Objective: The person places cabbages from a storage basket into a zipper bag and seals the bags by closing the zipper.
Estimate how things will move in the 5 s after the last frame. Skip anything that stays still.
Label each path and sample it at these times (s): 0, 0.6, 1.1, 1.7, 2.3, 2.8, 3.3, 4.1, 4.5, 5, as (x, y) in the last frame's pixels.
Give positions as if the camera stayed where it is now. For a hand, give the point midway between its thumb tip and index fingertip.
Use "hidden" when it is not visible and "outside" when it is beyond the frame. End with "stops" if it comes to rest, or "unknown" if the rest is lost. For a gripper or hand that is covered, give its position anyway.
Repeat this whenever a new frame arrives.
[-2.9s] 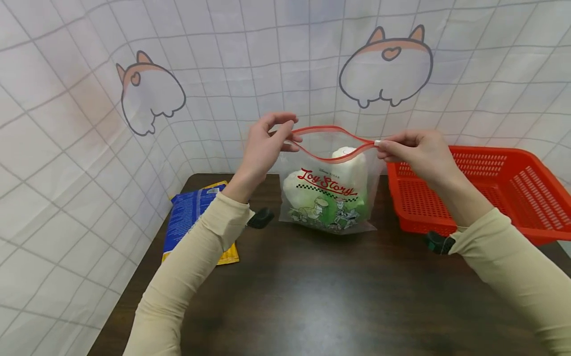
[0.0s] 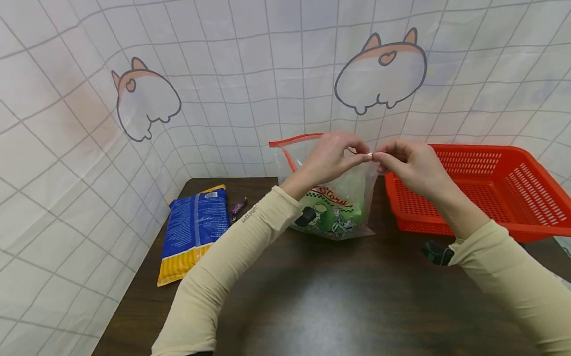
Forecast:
clear Toy Story zipper bag with red seal, containing cabbages: (327, 190) (327, 192) (326, 193) (326, 194) (326, 196) (326, 198) (329, 197) (332, 196) (338, 191) (336, 209)
left hand: (365, 158) (361, 162) (354, 162) (352, 166) (335, 172) (325, 177) (313, 161) (286, 148) (280, 147) (286, 162)
right hand: (369, 161) (376, 163) (382, 165) (382, 163) (383, 163) (387, 164) (390, 163) (390, 165) (403, 156) (391, 168)

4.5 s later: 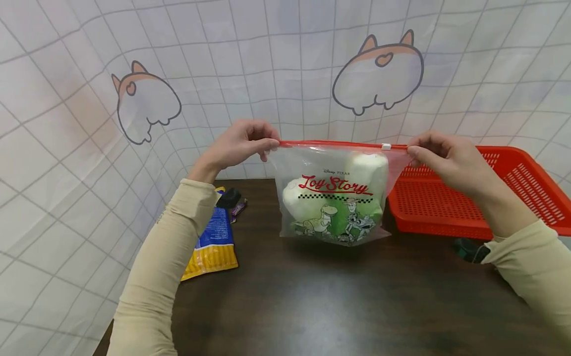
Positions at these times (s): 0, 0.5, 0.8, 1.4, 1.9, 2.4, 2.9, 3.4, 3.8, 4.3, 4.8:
clear Toy Story zipper bag with red seal, containing cabbages: (336, 192) (335, 209) (334, 210) (334, 212) (334, 213) (334, 215) stops
left hand: (278, 149) (284, 163) (315, 158) (366, 168) (364, 170) (337, 171) (315, 171) (307, 173) (303, 173) (291, 174) (282, 171)
right hand: (400, 157) (389, 169) (387, 168) (386, 168) (386, 172) (393, 177) (395, 178) (394, 178) (396, 179) (401, 184) (403, 184)

